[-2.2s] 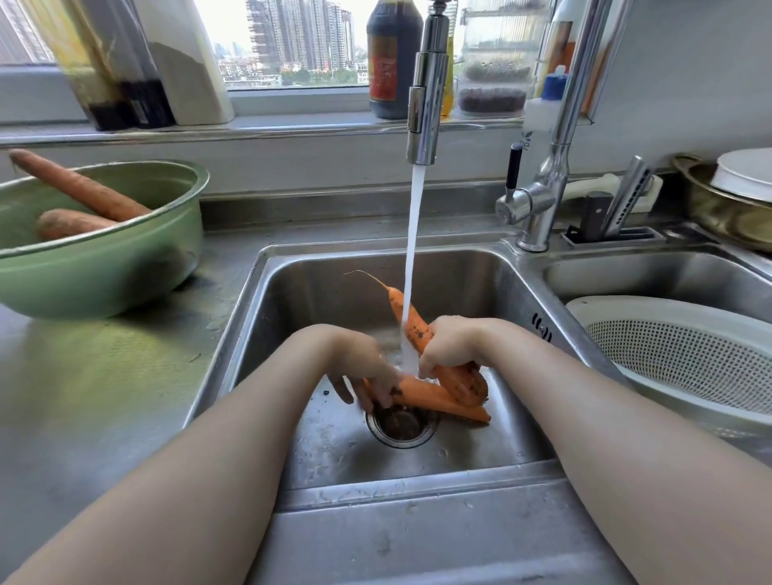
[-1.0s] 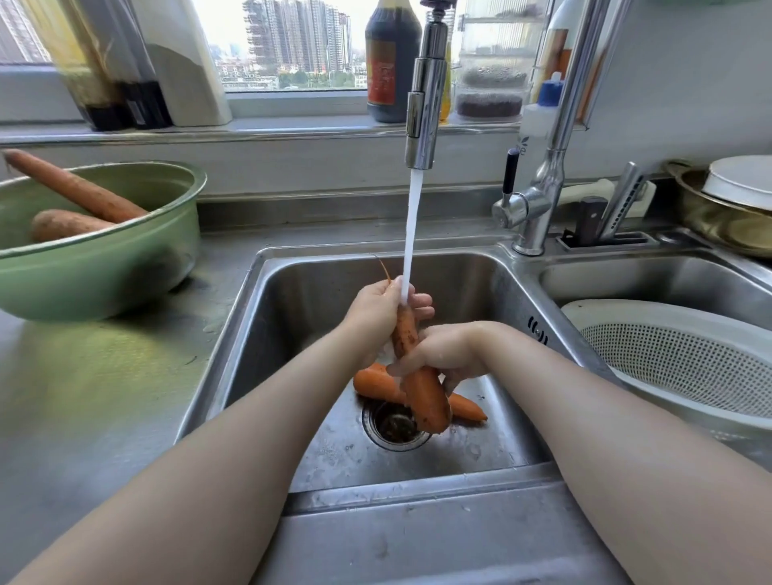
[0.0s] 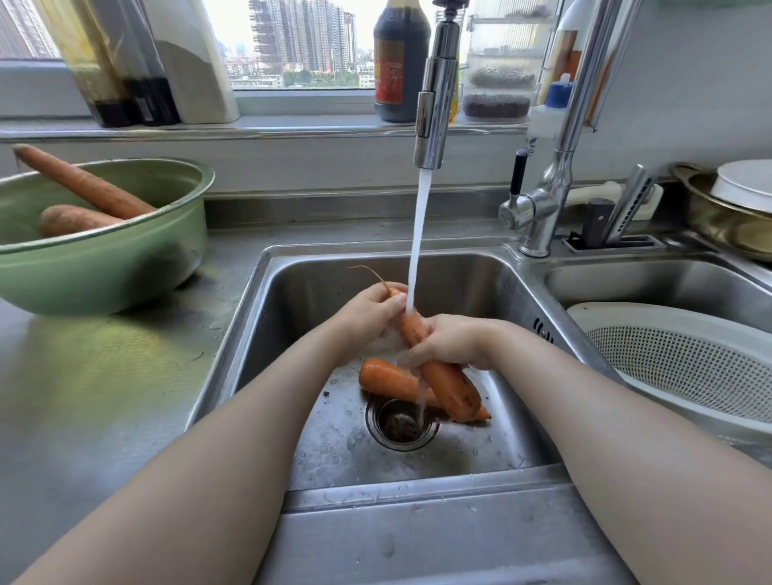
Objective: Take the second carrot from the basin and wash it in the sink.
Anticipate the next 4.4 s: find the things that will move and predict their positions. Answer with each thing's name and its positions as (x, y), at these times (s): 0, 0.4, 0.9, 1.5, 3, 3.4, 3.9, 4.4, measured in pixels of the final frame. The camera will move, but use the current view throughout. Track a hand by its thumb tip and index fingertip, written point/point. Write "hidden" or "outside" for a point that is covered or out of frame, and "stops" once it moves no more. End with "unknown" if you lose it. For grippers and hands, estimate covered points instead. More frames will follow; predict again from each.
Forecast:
left hand: (404, 298)/(414, 297) (400, 306)/(410, 318) (403, 298)/(409, 310) (399, 312)/(407, 318) (388, 304)/(400, 307) (404, 301)/(416, 301) (400, 292)/(411, 297) (397, 287)/(407, 301)
right hand: (400, 363)/(402, 359) (390, 327)/(398, 358) (397, 312)/(397, 343) (402, 326)/(399, 351) (412, 329)/(399, 348) (406, 291)/(399, 337) (408, 294)/(396, 329) (408, 311)/(394, 336)

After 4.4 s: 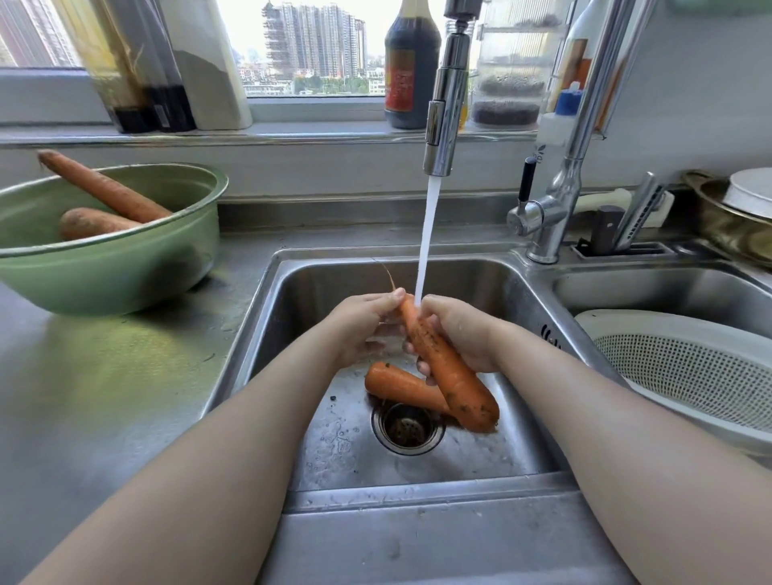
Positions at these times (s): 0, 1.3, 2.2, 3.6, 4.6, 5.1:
left hand: (405, 292)/(414, 306) (414, 283)/(418, 299) (414, 338)/(428, 347) (402, 285)/(407, 297) (412, 292)/(411, 307) (413, 290)/(408, 309)
right hand: (415, 315)/(401, 340) (411, 294)/(404, 334) (403, 281)/(404, 324) (409, 306)/(398, 332) (409, 310)/(406, 344) (409, 315)/(397, 340)

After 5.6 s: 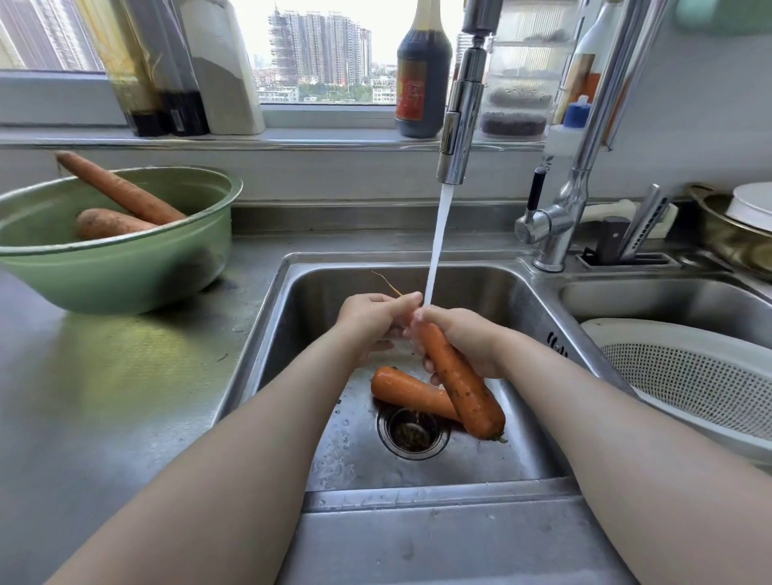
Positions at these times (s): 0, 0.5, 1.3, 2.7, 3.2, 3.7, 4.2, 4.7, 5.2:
orange carrot with a long thin root: (454, 372) (449, 372) (451, 365) (457, 364) (446, 356) (447, 343) (437, 345) stops
left hand: (422, 296)/(413, 314) (419, 296)/(411, 312) (409, 293)/(409, 305) (419, 293)/(427, 306) (408, 286)/(412, 298) (413, 293)/(422, 296) (412, 299)/(426, 298) (414, 292)/(424, 294) (413, 288)/(416, 292)
right hand: (412, 319)/(402, 342) (422, 329)/(402, 345) (415, 325)/(404, 344) (420, 311)/(410, 344) (410, 329)/(408, 348) (426, 304)/(404, 323) (427, 324)/(412, 341) (421, 317)/(408, 337) (419, 321)/(405, 339)

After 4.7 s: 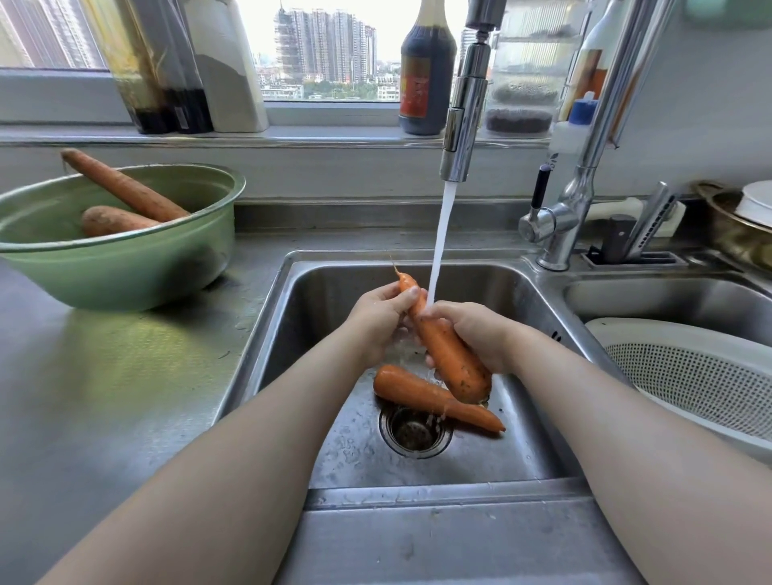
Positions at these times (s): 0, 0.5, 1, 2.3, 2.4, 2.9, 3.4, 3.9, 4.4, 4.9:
orange carrot with a long thin root: (443, 344) (442, 341) (434, 345) (440, 344) (437, 343) (442, 345) (450, 345) (445, 346) (444, 344) (430, 329)
left hand: (416, 290)/(426, 292) (415, 287)/(418, 290) (417, 283)/(408, 291) (417, 284)/(416, 286) (414, 283)/(412, 286) (420, 285)/(413, 291) (413, 293)/(423, 290) (407, 292)/(418, 289) (436, 296)/(443, 306) (410, 283)/(418, 294)
right hand: (423, 315)/(410, 335) (421, 320)/(407, 337) (416, 322)/(403, 333) (422, 316)/(404, 336) (428, 327)/(405, 341) (421, 317)/(406, 335) (428, 289)/(414, 326) (423, 289)/(413, 330) (431, 290)/(413, 331) (417, 365)/(423, 354)

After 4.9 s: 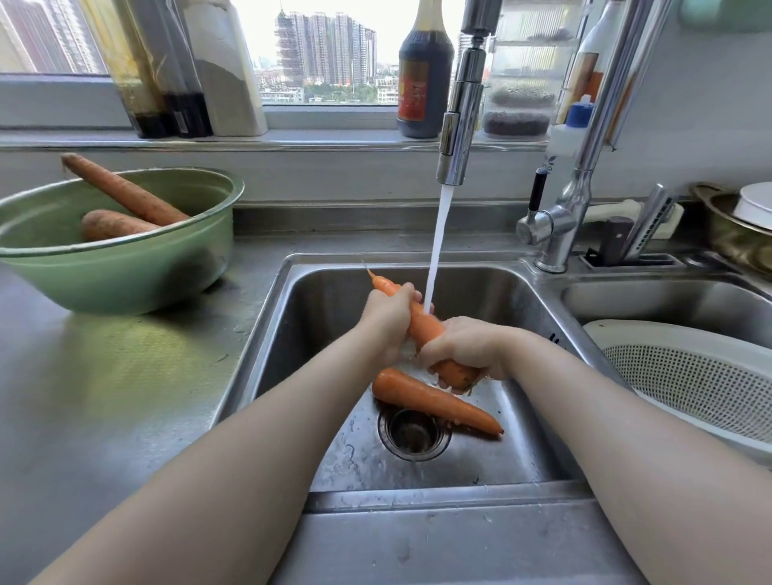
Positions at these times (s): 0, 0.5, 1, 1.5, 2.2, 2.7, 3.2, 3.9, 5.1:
orange carrot with a long thin root: (428, 332) (433, 329) (449, 336) (425, 330) (430, 316) (434, 317) (441, 316) (411, 340) (420, 344)
left hand: (408, 286)/(417, 297) (416, 282)/(426, 296) (431, 335)/(434, 303) (432, 309)/(420, 340) (427, 312)/(435, 324) (437, 301)/(436, 329) (428, 335)/(439, 335) (434, 307)/(438, 329) (431, 283)/(448, 315)
right hand: (415, 368)/(422, 357) (411, 353)/(422, 354) (448, 366)/(451, 362) (441, 323)/(431, 313) (459, 308)/(445, 292) (445, 309)/(441, 291) (454, 326)/(458, 274) (433, 323)/(434, 275) (443, 272)/(423, 281)

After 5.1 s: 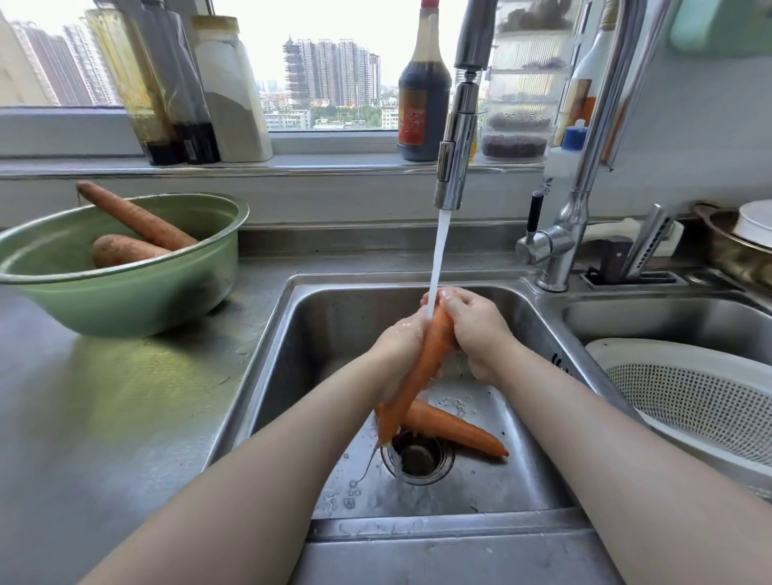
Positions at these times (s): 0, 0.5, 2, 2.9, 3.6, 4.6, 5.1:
orange carrot with a long thin root: (421, 364) (416, 380) (387, 361) (387, 360) (388, 358) (405, 377) (433, 385)
left hand: (432, 303)/(449, 335) (428, 351)/(441, 335) (408, 350)/(426, 333) (411, 362)/(418, 344) (410, 361)/(416, 338) (423, 341)/(422, 309) (430, 348)/(420, 317)
right hand: (443, 292)/(423, 301) (427, 324)/(420, 302) (430, 348)/(412, 349) (430, 344)/(412, 344) (429, 348)/(411, 339) (418, 321)/(405, 329) (420, 334)/(401, 337)

